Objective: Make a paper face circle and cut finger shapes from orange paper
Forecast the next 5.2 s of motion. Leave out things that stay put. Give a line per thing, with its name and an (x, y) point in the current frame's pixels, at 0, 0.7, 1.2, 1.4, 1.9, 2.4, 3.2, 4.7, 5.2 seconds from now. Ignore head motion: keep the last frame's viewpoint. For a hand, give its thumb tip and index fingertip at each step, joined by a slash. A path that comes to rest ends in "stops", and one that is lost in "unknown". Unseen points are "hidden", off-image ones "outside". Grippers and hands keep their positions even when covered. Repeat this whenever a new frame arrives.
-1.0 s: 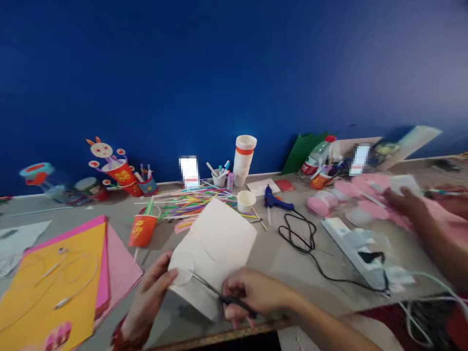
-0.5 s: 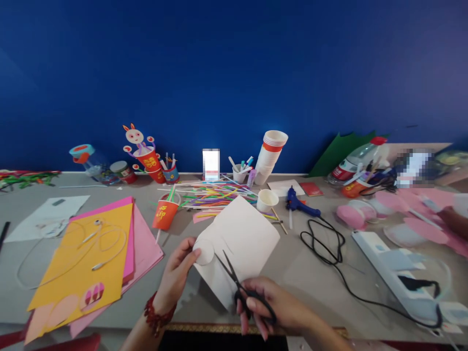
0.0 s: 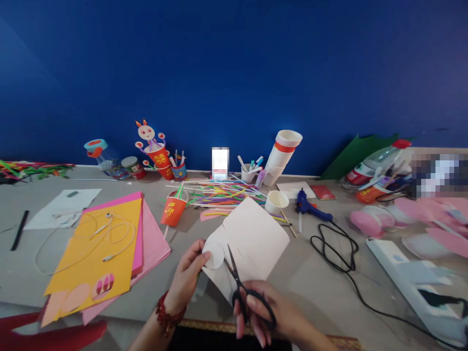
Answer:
black-handled scissors: (239, 285) (236, 289) (236, 289) (238, 289) (240, 291) (243, 292) (246, 291) (252, 290) (252, 288)
white paper sheet: (247, 246) (248, 247) (247, 247) (248, 247) (247, 246) (248, 245) (250, 245) (256, 253) (256, 253)
white paper circle: (214, 254) (218, 268) (218, 269) (219, 268) (219, 270) (220, 269) (221, 269) (225, 270) (225, 269)
left hand: (209, 251)/(205, 258) (214, 266)/(213, 270) (215, 267)/(214, 269) (216, 266)/(213, 270) (215, 269)/(213, 271) (214, 268)/(215, 267) (216, 267)/(213, 268) (220, 264)/(213, 268) (221, 265)/(213, 268)
right hand: (243, 292)/(237, 310) (237, 295)/(232, 311) (238, 297)/(234, 313) (238, 298)/(235, 313) (239, 298)/(239, 315) (242, 301)/(247, 315) (245, 305)/(253, 312) (247, 305)/(259, 306) (252, 302)/(257, 305)

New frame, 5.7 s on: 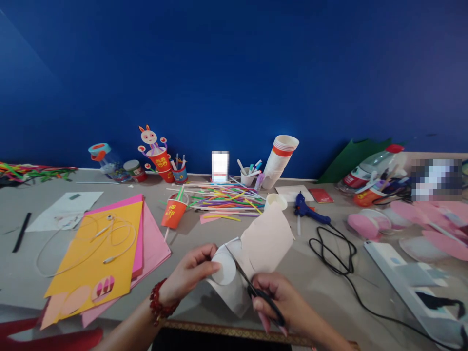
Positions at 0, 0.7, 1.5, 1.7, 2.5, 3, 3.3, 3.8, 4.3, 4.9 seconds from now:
right hand: (250, 300)/(259, 304) (256, 305)/(268, 304) (251, 311)/(258, 304) stops

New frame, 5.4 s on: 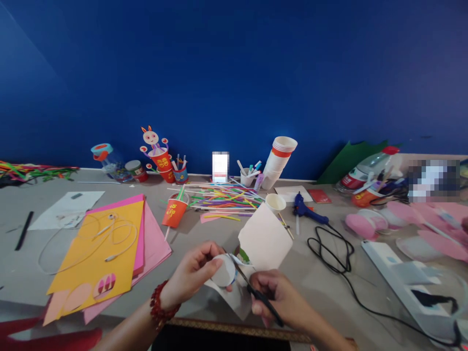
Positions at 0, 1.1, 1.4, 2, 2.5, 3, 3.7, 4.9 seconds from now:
black-handled scissors: (252, 288) (253, 286) (254, 286) (254, 288) (252, 287) (251, 289) (250, 288) (258, 272)
white paper sheet: (257, 255) (255, 256) (255, 255) (256, 257) (255, 255) (254, 257) (255, 257) (239, 261)
white paper circle: (223, 270) (220, 267) (219, 266) (219, 268) (219, 267) (219, 269) (219, 269) (204, 272)
left hand: (224, 259)/(217, 267) (223, 255)/(218, 263) (223, 253)/(217, 261) (225, 255)/(220, 263) (225, 256)/(219, 263) (224, 256)/(218, 263) (225, 256)/(219, 262) (206, 259)/(203, 263)
right hand: (249, 308)/(264, 298) (250, 308)/(268, 299) (248, 305)/(268, 298) (251, 308)/(269, 299) (252, 307)/(266, 301) (253, 308)/(265, 305) (251, 304)/(265, 302) (255, 285)/(256, 285)

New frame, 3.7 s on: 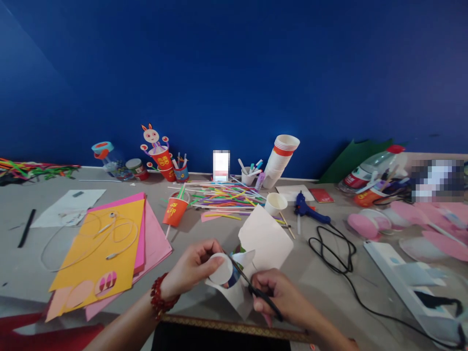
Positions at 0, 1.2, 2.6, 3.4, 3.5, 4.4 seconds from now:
black-handled scissors: (252, 288) (259, 271) (267, 271) (251, 264) (253, 259) (243, 249)
white paper sheet: (256, 256) (241, 260) hidden (121, 251) stops
white paper circle: (220, 268) (206, 271) hidden (216, 268) (221, 266) (225, 251)
left hand: (226, 256)/(220, 261) (206, 258)/(204, 262) unknown
right hand: (252, 304)/(266, 302) (257, 285)/(257, 285) (263, 289)/(253, 280) (253, 276)/(254, 267) (260, 272)/(259, 265) (250, 259)/(251, 252)

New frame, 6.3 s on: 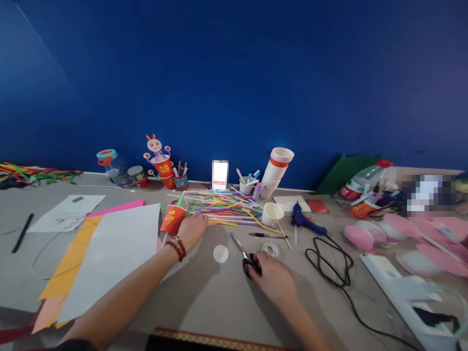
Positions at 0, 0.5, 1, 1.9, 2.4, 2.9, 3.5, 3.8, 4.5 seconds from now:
black-handled scissors: (246, 256) (250, 264) (245, 242) (251, 234) (242, 249) (240, 253) (253, 243) (256, 241) (244, 248)
pink paper strip: (212, 221) (195, 207) (220, 233) (229, 264) (216, 260) (214, 255) (221, 269) (223, 276) (217, 255)
left hand: (199, 223)/(206, 223) (186, 203)/(190, 199) (203, 240)/(199, 237) (234, 242)/(228, 245) (227, 234)/(224, 237) (224, 232)/(224, 235) (241, 253)/(236, 258) (237, 249)/(235, 256) (231, 238)/(229, 245)
right hand: (253, 265)/(255, 264) (253, 264)/(254, 269) (243, 243)/(236, 241) (240, 241)/(247, 237) (234, 255)/(244, 256) (237, 259)/(239, 260) (239, 254)/(246, 249) (241, 251)/(248, 247) (240, 256)/(241, 254)

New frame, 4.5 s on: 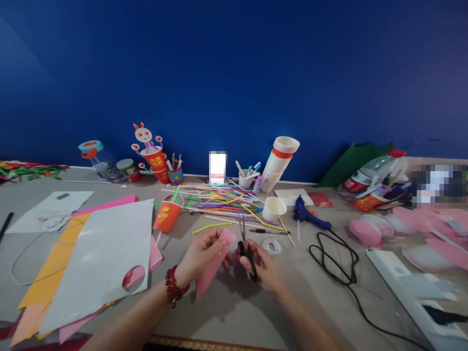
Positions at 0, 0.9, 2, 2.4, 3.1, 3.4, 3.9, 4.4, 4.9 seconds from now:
black-handled scissors: (245, 248) (236, 256) (272, 240) (251, 245) (241, 262) stops
pink paper strip: (214, 263) (211, 261) (224, 263) (209, 235) (202, 220) (203, 220) (204, 219) (199, 219) (199, 220)
left hand: (231, 238)/(228, 245) (226, 234)/(224, 240) (226, 244)/(233, 248) (226, 238)/(229, 249) (216, 232)/(220, 237) (216, 233)/(220, 239) (217, 233)/(221, 239) (213, 230)/(218, 237) (214, 231)/(220, 239)
right hand: (240, 257)/(241, 253) (234, 264)/(238, 269) (251, 248)/(255, 241) (242, 256)/(246, 253) (238, 275)/(249, 272) (235, 278)/(249, 273) (235, 279)/(250, 274) stops

